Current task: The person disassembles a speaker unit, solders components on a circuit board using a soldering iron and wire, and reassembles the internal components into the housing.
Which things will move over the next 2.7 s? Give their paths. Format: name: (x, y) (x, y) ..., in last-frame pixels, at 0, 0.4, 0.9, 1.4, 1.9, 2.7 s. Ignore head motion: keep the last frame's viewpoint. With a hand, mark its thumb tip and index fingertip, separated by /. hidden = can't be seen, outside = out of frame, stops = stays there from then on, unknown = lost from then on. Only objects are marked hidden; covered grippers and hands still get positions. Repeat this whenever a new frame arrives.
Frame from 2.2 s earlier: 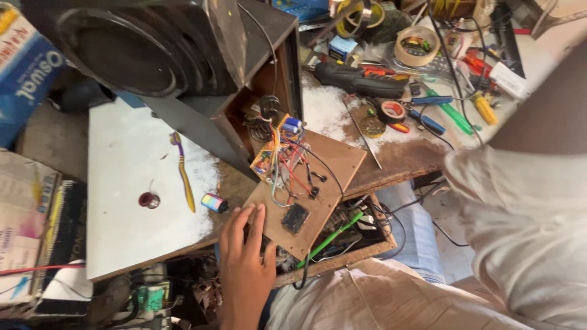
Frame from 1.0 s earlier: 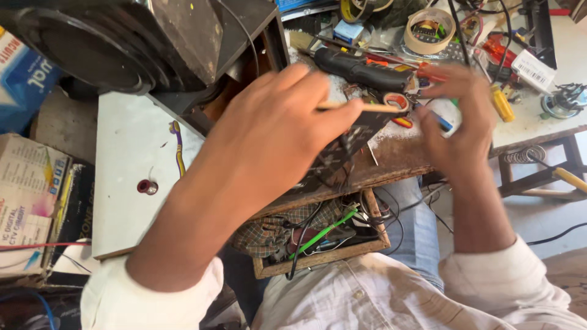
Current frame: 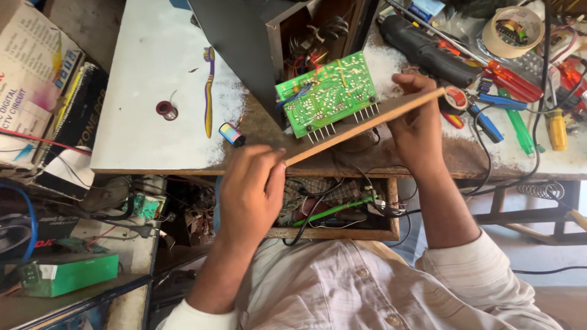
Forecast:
dark red solder wire spool: (166, 110) (166, 110) (164, 105) (146, 104) (146, 118) hidden
yellow soldering iron: outside outside (581, 228) (557, 193) (516, 132) (548, 145)
left hand: (284, 164)/(280, 154) (239, 150)/(224, 132) (176, 104)/(169, 90) (161, 103)/(154, 92) (153, 126)/(145, 99) (166, 111)/(158, 125)
right hand: (387, 113)/(403, 81) (550, 191)/(554, 186) (566, 215)/outside outside (490, 141)/(535, 150) (550, 152)/(556, 148)

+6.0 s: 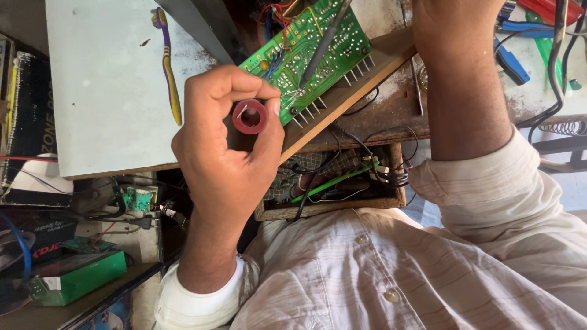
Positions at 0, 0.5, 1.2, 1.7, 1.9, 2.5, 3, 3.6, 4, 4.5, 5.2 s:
dark red solder wire spool: (249, 116) (257, 117) (243, 133) (265, 125) (268, 124) (222, 152) (219, 171) (250, 157) (254, 148) (256, 144) (234, 152)
yellow soldering iron: hidden hidden outside outside outside outside (463, 55) (436, 47) (425, 45) (423, 47) (443, 61)
left hand: (274, 97)/(248, 88) (280, 98)/(261, 86) (263, 114)/(260, 109) (281, 114)/(267, 103) (282, 117)/(268, 108) (239, 125)/(239, 128) (241, 141)/(226, 149) (276, 132)/(251, 134) (279, 123)/(256, 127) (281, 121)/(258, 121) (262, 122)/(238, 123)

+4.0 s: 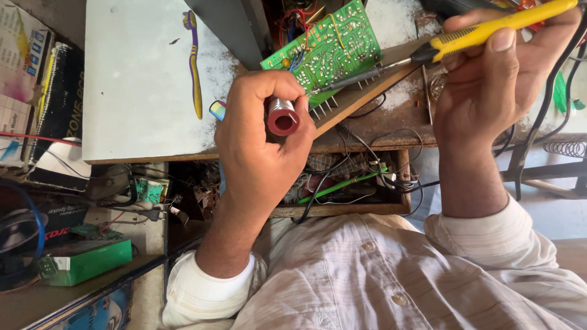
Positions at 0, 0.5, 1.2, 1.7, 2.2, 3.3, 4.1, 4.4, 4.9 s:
dark red solder wire spool: (283, 118) (281, 115) (266, 119) (279, 121) (280, 121) (201, 109) (165, 106) (168, 110) (172, 117)
yellow soldering iron: (440, 47) (439, 47) (456, 63) (446, 80) (438, 106) (442, 100) outside outside outside
left hand: (306, 98)/(288, 96) (307, 97)/(290, 91) (292, 95)/(273, 90) (303, 105)/(289, 97) (304, 105)/(292, 95) (222, 93)/(208, 85) (217, 95)/(197, 82) (212, 85)/(187, 70) (177, 105)/(151, 91)
right hand: (505, 32)/(531, 7) (499, 32)/(530, 5) (534, 51)/(567, 22) (527, 80)/(570, 52) (501, 113)/(540, 94) (505, 110)/(541, 89) outside outside (562, 188)/(553, 203)

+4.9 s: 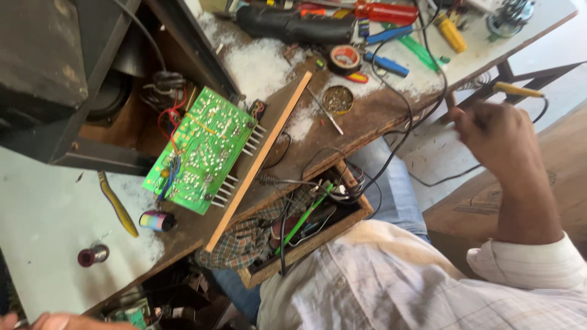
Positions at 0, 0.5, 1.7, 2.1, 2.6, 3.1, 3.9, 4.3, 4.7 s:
wooden speaker panel with green circuit board: (231, 158) (231, 158) (231, 158) (231, 158) (208, 169) (205, 168) (205, 168) (200, 170) (201, 171)
long thin metal file: (323, 108) (290, 129) hidden (57, 305) (85, 265) (77, 282) (74, 288) (78, 299) (86, 296)
left hand: (77, 269)/(41, 276) outside (288, 279)/(262, 275) (239, 231)/(101, 231) (233, 224)/(106, 223) (229, 222)/(100, 224) stops
right hand: (449, 120)/(453, 134) (333, 127)/(339, 128) (294, 264)/(283, 247) (202, 182)/(207, 159) (205, 177)/(209, 156) (197, 179)/(201, 165) (195, 182)/(197, 168) (197, 184)/(203, 167) (196, 183)/(203, 167)

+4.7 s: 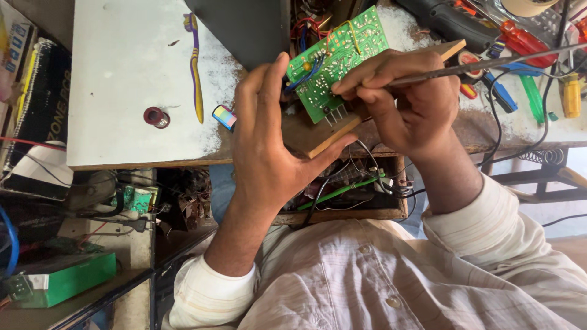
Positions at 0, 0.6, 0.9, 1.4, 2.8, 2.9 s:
wooden speaker panel with green circuit board: (347, 82) (348, 82) (347, 80) (355, 97) (359, 87) (357, 86)
long thin metal file: (459, 70) (433, 52) (447, 48) (535, 105) (510, 52) (501, 54)
green toothbrush: (339, 192) (339, 192) (339, 192) (339, 192) (373, 211) (346, 180)
left hand: (353, 138)/(279, 62) (352, 138)/(280, 64) (347, 144)/(274, 70) (221, 94)/(212, 83) (344, 225)/(364, 196) (293, 195)/(320, 161)
right hand: (365, 85)/(385, 74) (354, 82)/(367, 72) (381, 70)/(394, 61) (516, 113)/(504, 117) (423, 85)/(461, 81) (418, 80)/(454, 81)

